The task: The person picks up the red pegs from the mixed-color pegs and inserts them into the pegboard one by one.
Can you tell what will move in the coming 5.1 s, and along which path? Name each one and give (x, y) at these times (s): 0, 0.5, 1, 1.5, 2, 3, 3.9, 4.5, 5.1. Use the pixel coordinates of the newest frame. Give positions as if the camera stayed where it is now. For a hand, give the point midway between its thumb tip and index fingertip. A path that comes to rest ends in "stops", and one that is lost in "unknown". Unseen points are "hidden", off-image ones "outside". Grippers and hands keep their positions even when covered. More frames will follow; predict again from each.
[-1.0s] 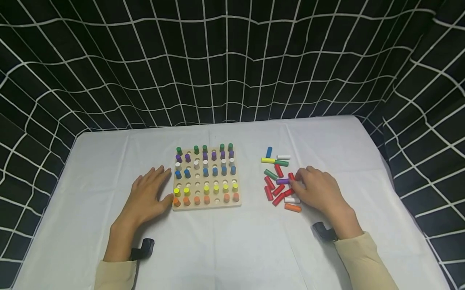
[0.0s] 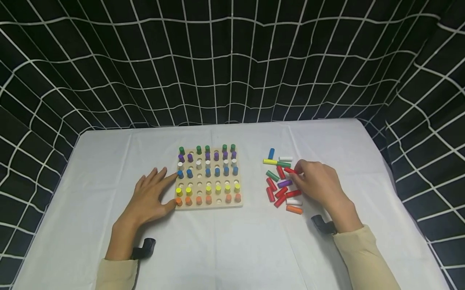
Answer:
red peg: (290, 171) (270, 169) (252, 172) hidden hidden hidden hidden (180, 182) (180, 182)
right hand: (297, 173) (279, 164) (260, 167) (242, 168) (226, 171) (200, 175) (193, 179) (205, 175) (233, 174)

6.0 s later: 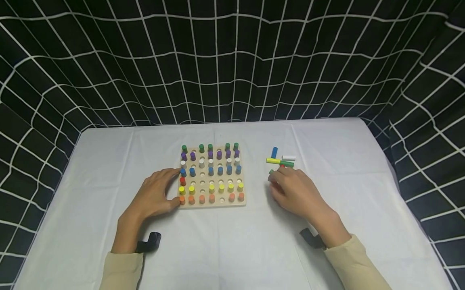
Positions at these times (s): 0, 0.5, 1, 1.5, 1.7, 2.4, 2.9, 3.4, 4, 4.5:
red peg: (274, 183) (274, 183) (273, 183) (272, 181) (273, 180) (265, 175) (249, 172) hidden hidden hidden
right hand: (278, 181) (285, 184) (285, 184) (285, 180) (284, 177) (272, 170) (257, 169) (243, 170) (223, 173) (209, 176)

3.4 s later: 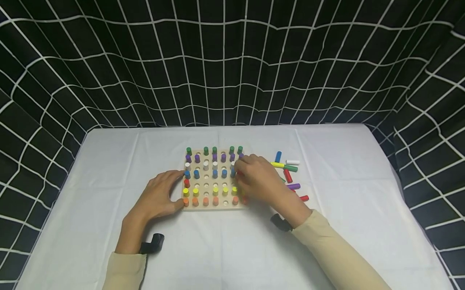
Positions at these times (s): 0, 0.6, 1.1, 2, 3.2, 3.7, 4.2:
right hand: (247, 172) (227, 175) (213, 179) (208, 177) (233, 176) (259, 179) (278, 187)

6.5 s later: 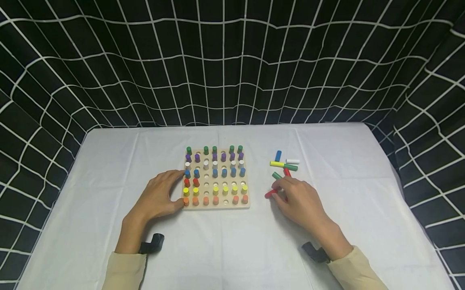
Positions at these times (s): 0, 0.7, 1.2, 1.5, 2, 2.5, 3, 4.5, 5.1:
red peg: (271, 193) (263, 184) hidden hidden hidden hidden hidden (207, 182) (207, 182)
right hand: (281, 188) (269, 179) (258, 176) (249, 174) (234, 174) (220, 176) (218, 178) (237, 174) (256, 176)

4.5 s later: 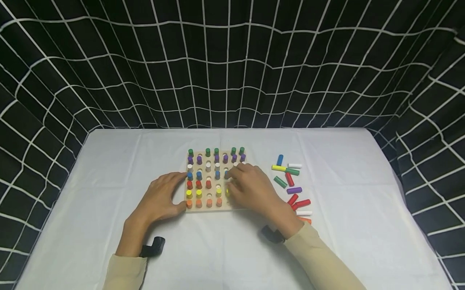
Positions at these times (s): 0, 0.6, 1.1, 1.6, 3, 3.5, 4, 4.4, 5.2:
red peg: (293, 200) (293, 200) (293, 200) (293, 200) (291, 197) (291, 196) (290, 196) (289, 196) (277, 190)
right hand: (239, 177) (258, 180) (274, 184) (288, 187) (300, 192) (300, 193) (299, 191) (298, 190) (283, 185)

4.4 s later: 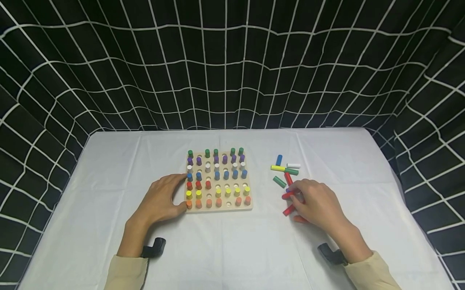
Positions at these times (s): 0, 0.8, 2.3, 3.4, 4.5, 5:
red peg: (288, 195) (276, 189) hidden hidden (218, 184) (218, 184)
right hand: (297, 190) (282, 185) (237, 177) (228, 180) (247, 179) (263, 181)

